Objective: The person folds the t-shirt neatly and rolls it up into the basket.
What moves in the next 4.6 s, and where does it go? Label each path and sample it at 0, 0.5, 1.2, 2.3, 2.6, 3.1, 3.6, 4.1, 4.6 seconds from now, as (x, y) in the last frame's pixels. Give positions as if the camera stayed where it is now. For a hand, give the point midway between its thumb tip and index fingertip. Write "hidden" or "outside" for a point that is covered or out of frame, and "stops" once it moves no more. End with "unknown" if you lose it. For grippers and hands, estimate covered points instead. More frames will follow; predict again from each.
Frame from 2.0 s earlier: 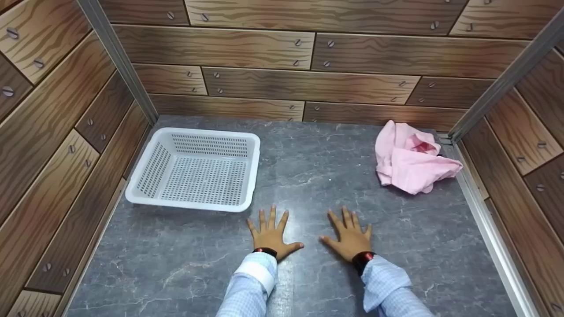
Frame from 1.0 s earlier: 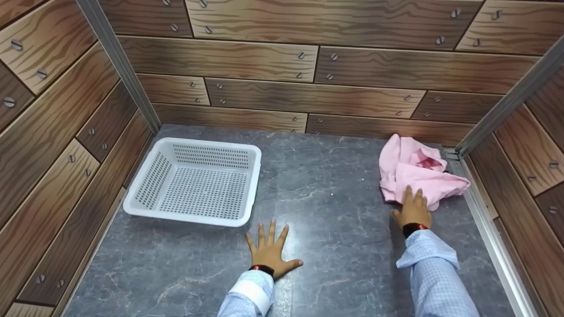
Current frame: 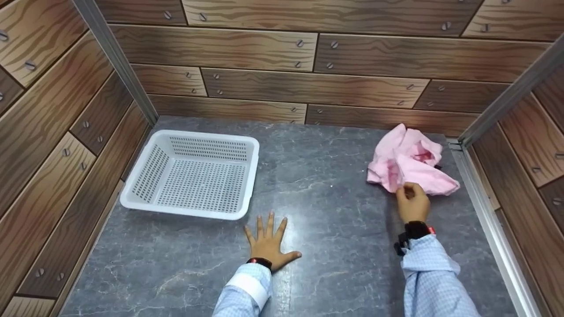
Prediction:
pink t-shirt: (408, 163) (390, 180) (373, 198) (368, 201) (368, 203) (358, 208) (350, 213) (351, 217) (347, 209)
left hand: (302, 237) (303, 237) (340, 229) (353, 254) (345, 246) (336, 231) (328, 231) (331, 229) (356, 231)
right hand: (406, 191) (366, 223) (336, 244) (366, 233) (373, 235) (368, 239) (374, 241) (377, 229) (366, 225)

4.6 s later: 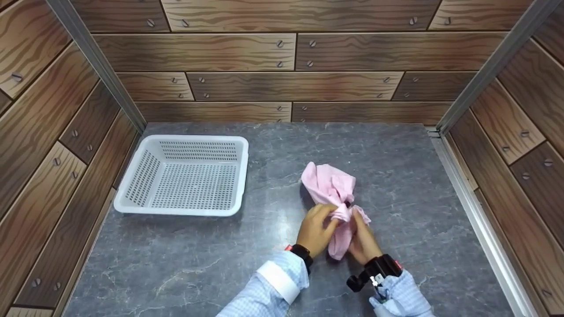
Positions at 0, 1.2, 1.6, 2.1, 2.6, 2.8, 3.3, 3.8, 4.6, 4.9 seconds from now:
pink t-shirt: (334, 195) (332, 208) (332, 208) (328, 207) (320, 216) (322, 219) (327, 222) (327, 224) (320, 221) (318, 223)
left hand: (345, 217) (315, 223) (306, 208) (292, 211) (284, 248) (282, 250) (284, 247) (283, 246) (289, 231) (292, 233)
right hand: (354, 211) (363, 210) (364, 217) (371, 222) (375, 224) (385, 222) (427, 225) (416, 266) (367, 221) (361, 229)

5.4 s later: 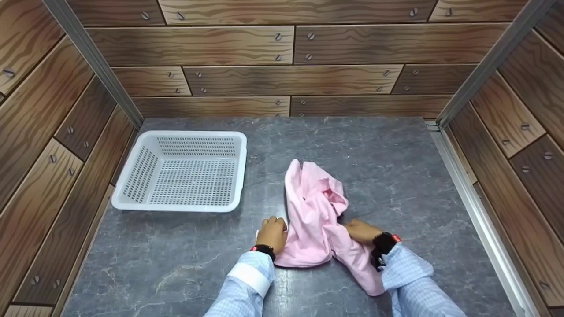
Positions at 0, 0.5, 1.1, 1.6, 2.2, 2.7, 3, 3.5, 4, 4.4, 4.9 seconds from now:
pink t-shirt: (315, 220) (314, 223) (310, 221) (315, 225) (322, 224) (321, 229) (322, 229) (322, 230) (332, 225) (330, 227) (326, 223)
left hand: (294, 233) (293, 232) (274, 215) (257, 227) (256, 227) (290, 229) (292, 234) (292, 234) (290, 231) (297, 236) (296, 230)
right hand: (345, 235) (341, 238) (354, 237) (372, 224) (385, 222) (371, 238) (379, 218) (378, 214) (403, 213) (376, 214) (349, 220)

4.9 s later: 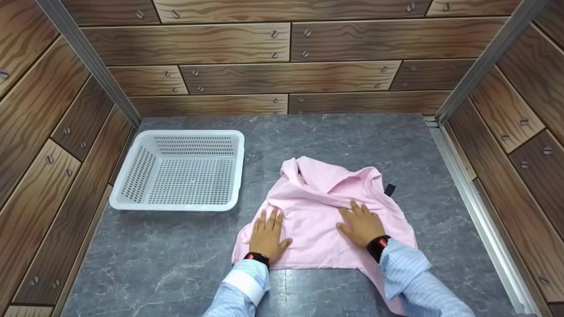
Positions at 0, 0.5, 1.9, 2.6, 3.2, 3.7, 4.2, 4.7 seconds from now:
pink t-shirt: (324, 221) (322, 218) (331, 215) (346, 210) (344, 219) (349, 220) (355, 217) (353, 213)
left hand: (295, 228) (293, 227) (313, 234) (312, 243) (311, 241) (312, 244) (311, 246) (306, 211)
right hand: (348, 217) (344, 192) (331, 186) (299, 213) (360, 219) (364, 200) (340, 211) (322, 212)

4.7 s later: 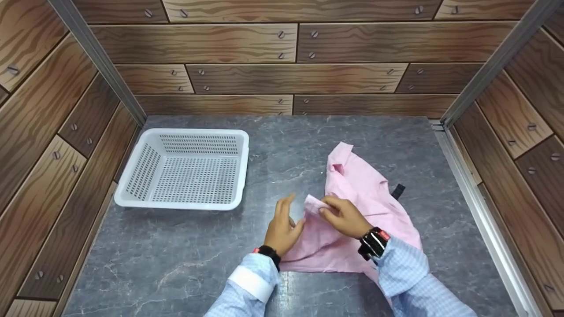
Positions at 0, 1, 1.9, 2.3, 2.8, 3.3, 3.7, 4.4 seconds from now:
pink t-shirt: (357, 216) (328, 216) (323, 216) (319, 215) (315, 208) (319, 209) stops
left hand: (309, 212) (285, 180) unknown
right hand: (326, 214) (369, 210) (362, 185) (357, 174) (353, 136) (362, 182) (370, 195) (358, 206)

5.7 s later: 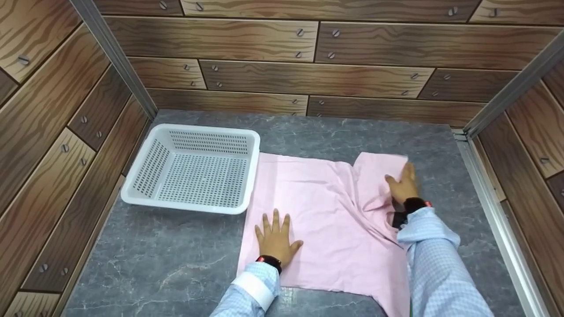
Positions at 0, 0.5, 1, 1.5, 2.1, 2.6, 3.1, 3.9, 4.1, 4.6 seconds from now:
pink t-shirt: hidden (326, 221) (331, 220) (331, 221) (336, 212) (337, 204) (338, 203) (338, 195) stops

